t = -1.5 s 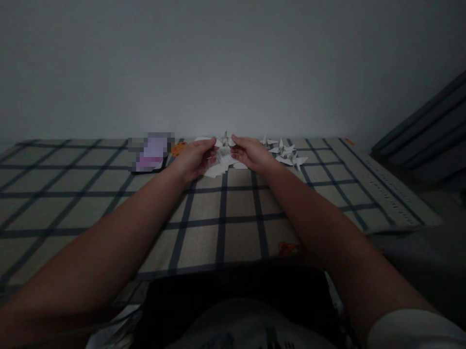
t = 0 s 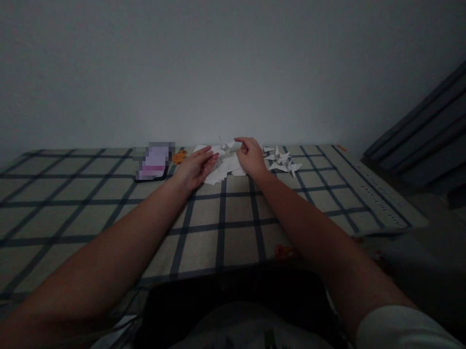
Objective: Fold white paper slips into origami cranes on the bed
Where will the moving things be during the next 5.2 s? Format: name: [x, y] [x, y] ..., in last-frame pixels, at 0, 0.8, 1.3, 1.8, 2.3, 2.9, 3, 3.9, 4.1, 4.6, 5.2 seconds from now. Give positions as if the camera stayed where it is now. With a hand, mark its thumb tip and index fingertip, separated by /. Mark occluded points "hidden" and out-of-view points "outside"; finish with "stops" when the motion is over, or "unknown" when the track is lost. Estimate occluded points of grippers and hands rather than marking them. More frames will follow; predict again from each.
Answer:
white origami crane: [229, 146] [260, 143] [305, 165] [304, 168] [309, 172] stops
white printed paper slip: [238, 170] [238, 170] [238, 170] [238, 170] [238, 170] [238, 170] [238, 170] [223, 146] [210, 151] [207, 144] [211, 145]
left hand: [212, 154]/[209, 148] [245, 153]/[244, 153] [303, 167]/[305, 166] [303, 171]/[306, 169] [271, 165]/[274, 164] [216, 159]/[219, 155] [216, 159]/[220, 155] [216, 148]/[221, 161] [206, 141]/[219, 149] [206, 144]/[214, 145] [220, 153]/[219, 149]
right hand: [238, 150]/[232, 141] [257, 147]/[256, 149] [317, 163]/[316, 165] [305, 170]/[309, 166] [275, 157]/[272, 155] [217, 175]/[215, 167] [217, 180]/[214, 169] [232, 148]/[233, 147] [225, 162]/[221, 161] [223, 159]/[224, 162] [226, 152]/[230, 150]

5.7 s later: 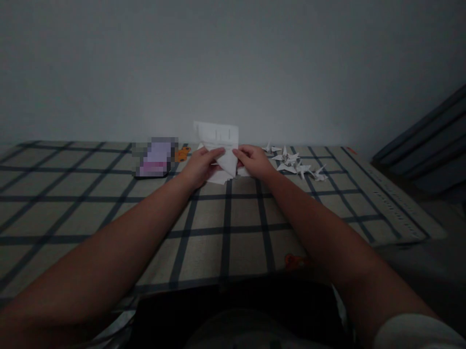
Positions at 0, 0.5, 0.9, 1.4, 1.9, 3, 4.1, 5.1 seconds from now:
white printed paper slip: [221, 143] [213, 138] [214, 139] [221, 144] stops
left hand: [225, 150]/[226, 148] [220, 145]/[220, 142] [224, 149]/[223, 144] [229, 154]/[228, 149] [227, 152]/[226, 149] [228, 153]/[227, 150] [220, 143]/[222, 150] [204, 137]/[202, 141]
right hand: [232, 151]/[235, 159] [227, 158]/[230, 161] [229, 158]/[237, 168] [233, 149]/[236, 154] [233, 150]/[236, 156] [234, 148]/[236, 154] stops

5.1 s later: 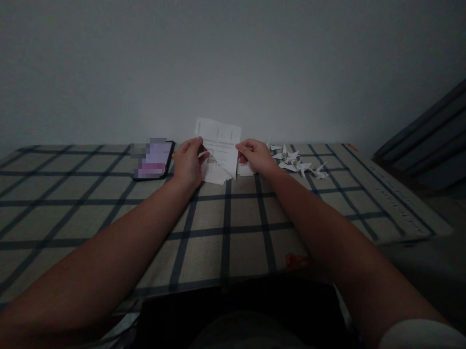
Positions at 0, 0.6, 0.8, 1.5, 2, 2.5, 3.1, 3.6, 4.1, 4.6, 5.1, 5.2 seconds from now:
white printed paper slip: [221, 142] [222, 144] [224, 140] [220, 140] [222, 140] [227, 143] [235, 138] [239, 137] [241, 137] [246, 134] [231, 144] [230, 143]
left hand: [202, 136]/[200, 141] [196, 133]/[197, 141] [207, 134]/[215, 141] [228, 153]/[227, 156] [227, 152]/[224, 156] [228, 156]/[228, 157] [233, 158]/[232, 167] [233, 161]/[232, 168] [235, 161]/[232, 167] [235, 166]/[235, 167] [228, 151]/[233, 156] [230, 154]/[231, 159]
right hand: [235, 145]/[238, 151] [236, 145]/[240, 151] [238, 143]/[241, 150] [237, 136]/[238, 148] [233, 147]/[237, 155] [228, 151]/[235, 163] [238, 143]/[243, 156] [242, 141]/[246, 156] [244, 139]/[248, 154] [250, 136]/[253, 148] [232, 147]/[240, 160] [231, 147]/[241, 162]

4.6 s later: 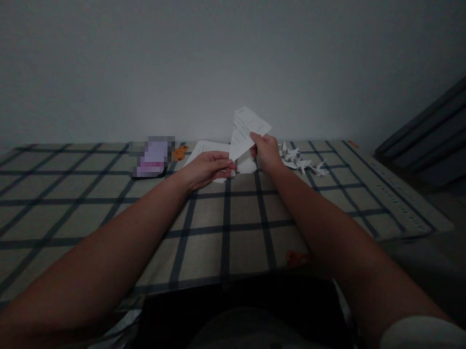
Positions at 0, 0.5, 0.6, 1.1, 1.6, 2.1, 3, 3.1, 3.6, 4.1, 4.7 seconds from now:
white printed paper slip: [245, 131] [230, 141] [230, 140] [226, 137] [226, 139] [222, 145] [231, 132] [230, 132] [234, 128] [236, 123] [228, 133]
left hand: [235, 164]/[235, 164] [227, 148]/[232, 153] [230, 151]/[230, 156] [227, 149]/[220, 158] [214, 137]/[217, 146] [207, 136]/[206, 142] [229, 150]/[223, 161] [229, 150]/[223, 162] [232, 154]/[227, 162] [235, 159]/[231, 164] [227, 148]/[223, 158]
right hand: [249, 133]/[252, 145] [232, 144]/[240, 157] [231, 144]/[241, 159] [230, 146]/[239, 159] [232, 147]/[241, 160] [231, 151]/[241, 163] [236, 142]/[244, 156] [236, 142]/[244, 157] [238, 138]/[246, 154] [241, 134]/[249, 152] [233, 144]/[243, 158]

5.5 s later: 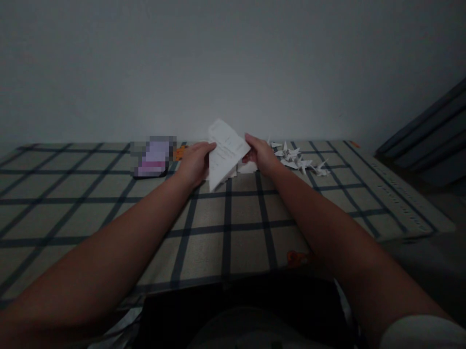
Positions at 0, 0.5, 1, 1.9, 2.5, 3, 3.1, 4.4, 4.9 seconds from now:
white printed paper slip: [226, 150] [231, 174] [228, 176] [233, 167] [244, 146] [241, 140] [240, 140] [226, 138] [225, 150]
left hand: [218, 145]/[216, 150] [230, 159]/[229, 162] [228, 161]/[227, 166] [224, 160]/[222, 166] [212, 148]/[214, 153] [208, 137]/[212, 141] [213, 136]/[216, 142] [214, 141]/[213, 152] [215, 146]/[212, 139]
right hand: [240, 132]/[240, 149] [233, 150]/[234, 150] [232, 159]/[230, 159] [237, 145]/[238, 147] [261, 129]/[261, 132] [261, 127]/[260, 131] [259, 126]/[258, 130] [249, 126]/[239, 139] [242, 145]/[241, 141]

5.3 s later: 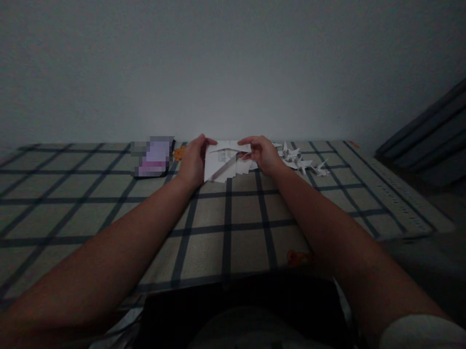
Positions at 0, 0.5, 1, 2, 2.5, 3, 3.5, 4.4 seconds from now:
left hand: [208, 138]/[213, 145] [226, 147]/[224, 144] [224, 146]/[219, 137] [226, 149]/[224, 150] [226, 150]/[226, 152] [215, 137]/[220, 151] [227, 150]/[224, 153] [219, 144]/[218, 148]
right hand: [245, 138]/[239, 144] [236, 142]/[238, 126] [236, 144]/[237, 145] [234, 148]/[236, 146] [231, 151]/[236, 154] [232, 150]/[239, 153] [232, 149]/[236, 154] [239, 142]/[239, 144]

